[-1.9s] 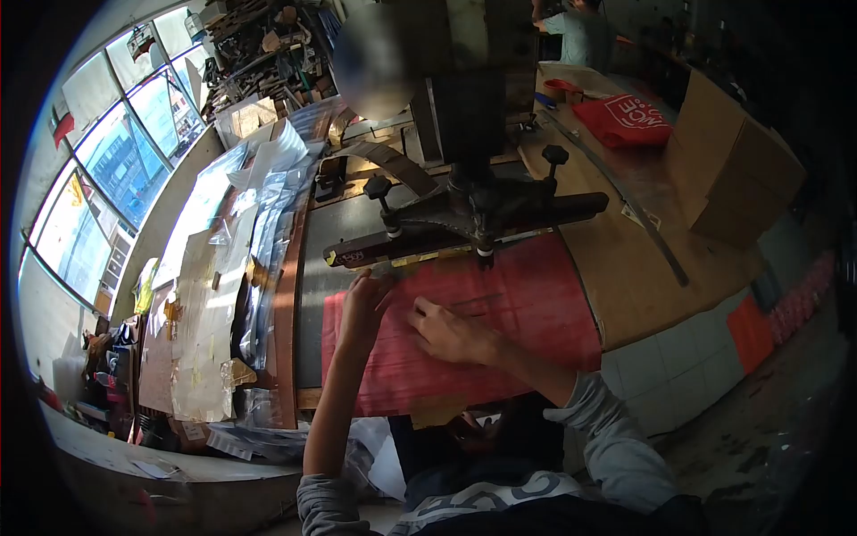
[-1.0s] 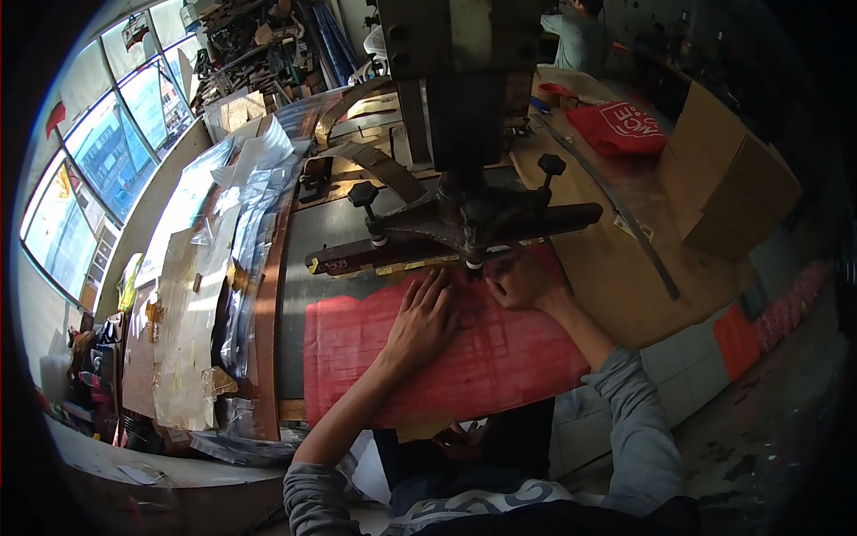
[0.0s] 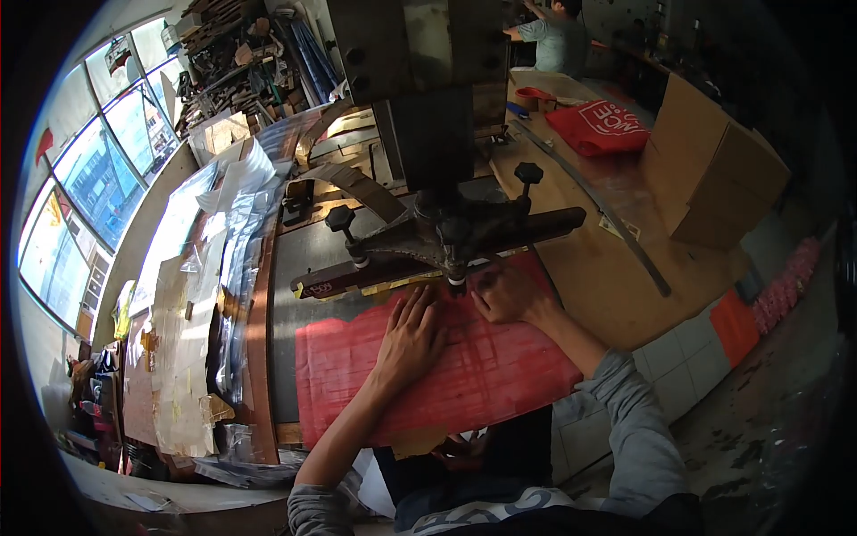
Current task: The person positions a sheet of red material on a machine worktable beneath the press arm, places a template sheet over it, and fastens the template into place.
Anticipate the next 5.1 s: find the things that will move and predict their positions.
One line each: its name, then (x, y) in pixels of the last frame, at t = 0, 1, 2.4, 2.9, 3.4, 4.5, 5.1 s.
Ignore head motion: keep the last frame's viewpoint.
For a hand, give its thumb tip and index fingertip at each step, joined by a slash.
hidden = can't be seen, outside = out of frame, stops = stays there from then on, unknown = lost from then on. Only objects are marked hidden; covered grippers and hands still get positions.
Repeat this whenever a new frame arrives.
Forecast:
left hand: (440, 330)/(437, 300) (442, 329)/(438, 301) (480, 340)/(485, 316) (480, 316)/(481, 296) (491, 300)/(493, 275) (488, 307)/(487, 286) (488, 308)/(487, 285)
right hand: (477, 297)/(492, 295) (474, 297)/(489, 293) (479, 297)/(487, 293) (483, 299)/(479, 283) (498, 281)/(501, 269) (494, 269)/(491, 261) (495, 271)/(488, 262)

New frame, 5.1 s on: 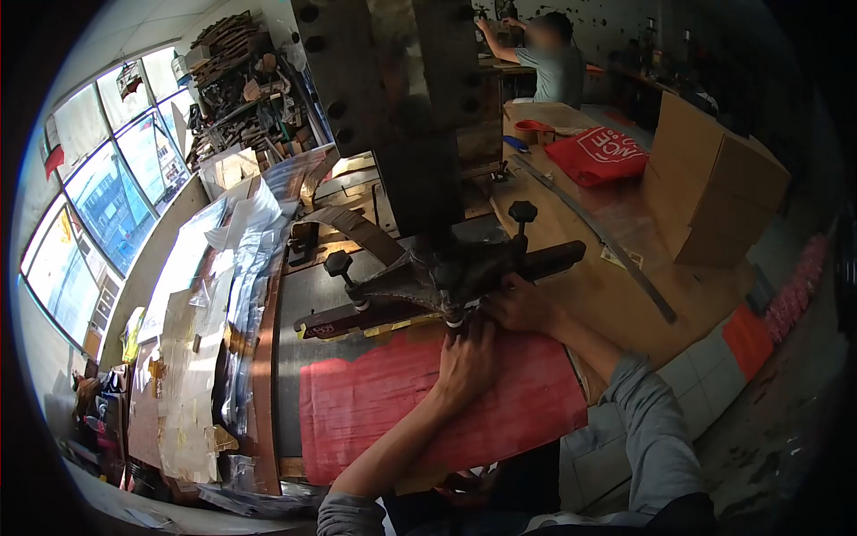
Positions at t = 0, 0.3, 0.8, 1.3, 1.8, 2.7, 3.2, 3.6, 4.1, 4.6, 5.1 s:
left hand: (488, 348)/(487, 324) (487, 348)/(486, 322) (493, 349)/(485, 317) (495, 347)/(486, 316) (500, 338)/(483, 306) (496, 343)/(483, 309) (495, 344)/(492, 319) (495, 343)/(491, 320) (522, 346)/(525, 322) (532, 329)/(535, 301) (535, 326)/(537, 302)
right hand: (494, 310)/(487, 301) (502, 315)/(495, 308) (498, 304)/(502, 302) (492, 297)/(499, 296) (486, 299)/(498, 302) (528, 303)/(533, 306) (541, 289)/(540, 282) (543, 286)/(542, 279) stops

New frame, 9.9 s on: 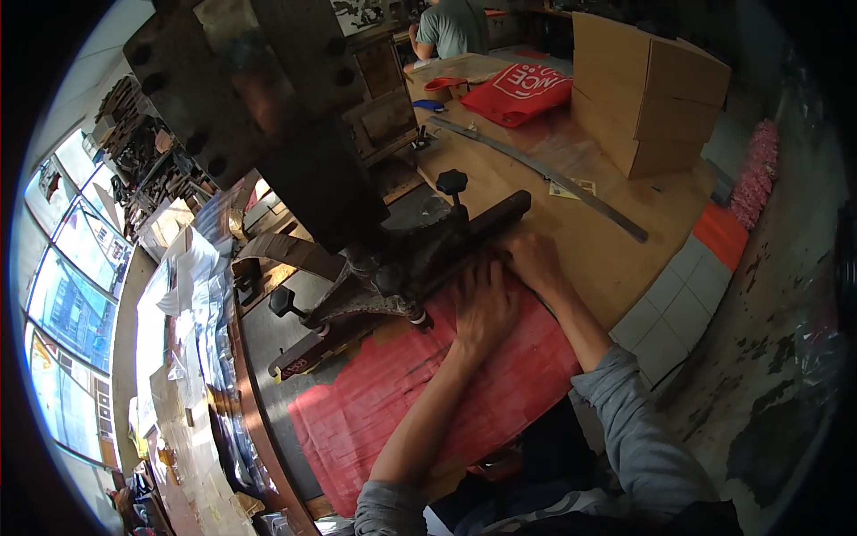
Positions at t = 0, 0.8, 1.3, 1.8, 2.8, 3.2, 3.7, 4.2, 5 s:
red sheet with brown tape tabs: (433, 395) (433, 395) (433, 395) (433, 395) (433, 395) (433, 395) (433, 395) (427, 398) (389, 426)
left hand: (509, 294)/(495, 263) (508, 292)/(495, 262) (507, 290)/(493, 263) (507, 289)/(496, 264) (502, 290)/(490, 257) (507, 289)/(496, 259) (508, 354)/(491, 325) (336, 442)/(290, 427) (276, 482)/(248, 464)
right hand: (500, 248)/(492, 240) (500, 247)/(493, 243) (508, 236)/(510, 235) (512, 240)/(505, 232) (498, 256)/(497, 220) (497, 249)/(497, 222) (521, 327)/(513, 304) (533, 333)/(541, 298) (456, 333)/(462, 306)

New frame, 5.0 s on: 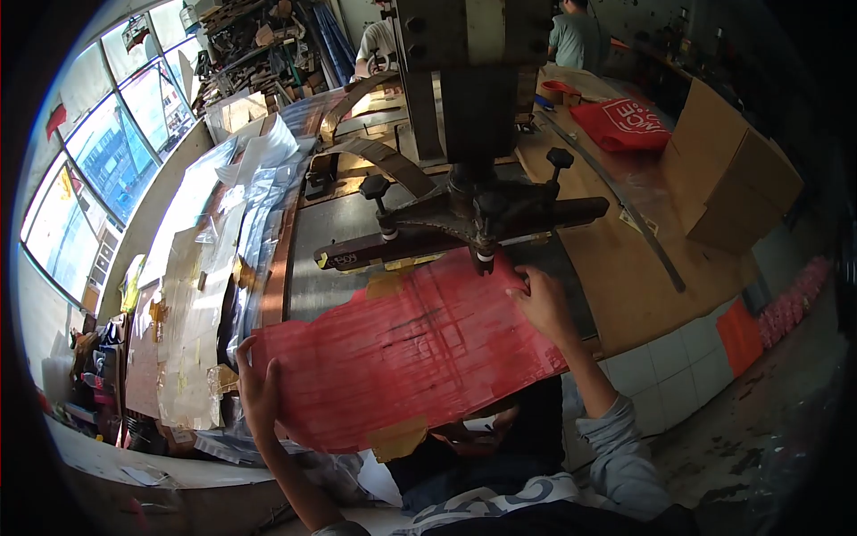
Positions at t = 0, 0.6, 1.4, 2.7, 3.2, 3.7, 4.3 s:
red sheet with brown tape tabs: (407, 352) (452, 311) (445, 309) (436, 316) (431, 319) (433, 339) (432, 350)
left hand: (273, 364)/(253, 336) (322, 313)/(314, 301) (310, 310)/(310, 302) (304, 317)/(301, 312) (301, 319)/(300, 317) (290, 350)/(291, 355) (292, 360)/(288, 351)
right hand: (506, 291)/(520, 271) (559, 252)/(570, 246) (551, 256)/(558, 253) (548, 272)/(547, 266) (545, 273)/(545, 268) (546, 293)/(551, 292) (545, 334)/(565, 302)

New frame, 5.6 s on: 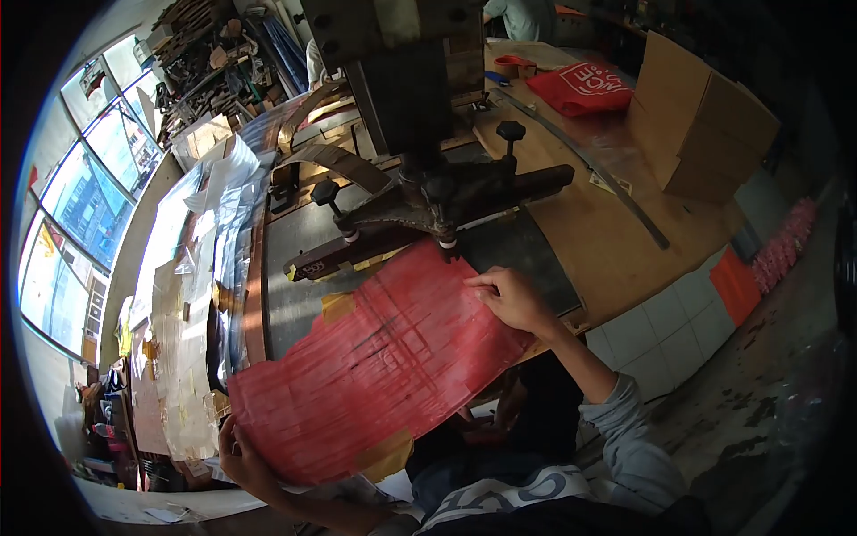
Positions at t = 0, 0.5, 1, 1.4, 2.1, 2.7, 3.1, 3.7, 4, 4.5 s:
red sheet with brown tape tabs: (378, 362) (361, 383) (360, 386) (422, 310) (413, 301) (418, 293) (416, 291) (414, 293) (410, 296) (394, 296)
left hand: (236, 426)/(231, 415) (223, 463)/(211, 449) (220, 467)/(205, 457) (287, 337)/(281, 331) (285, 318)/(290, 309) (292, 302)/(287, 297) (286, 301)/(283, 297) (290, 304)/(287, 298) (304, 314)/(293, 300) (364, 386)/(327, 336)
right hand: (479, 293)/(468, 282) (450, 297)/(437, 290) (446, 288)/(432, 281) (537, 232)/(529, 225) (528, 240)/(521, 227) (532, 246)/(538, 240) (526, 250)/(531, 252) (535, 245)/(537, 245) (532, 242)/(526, 219) (533, 243)/(527, 222)

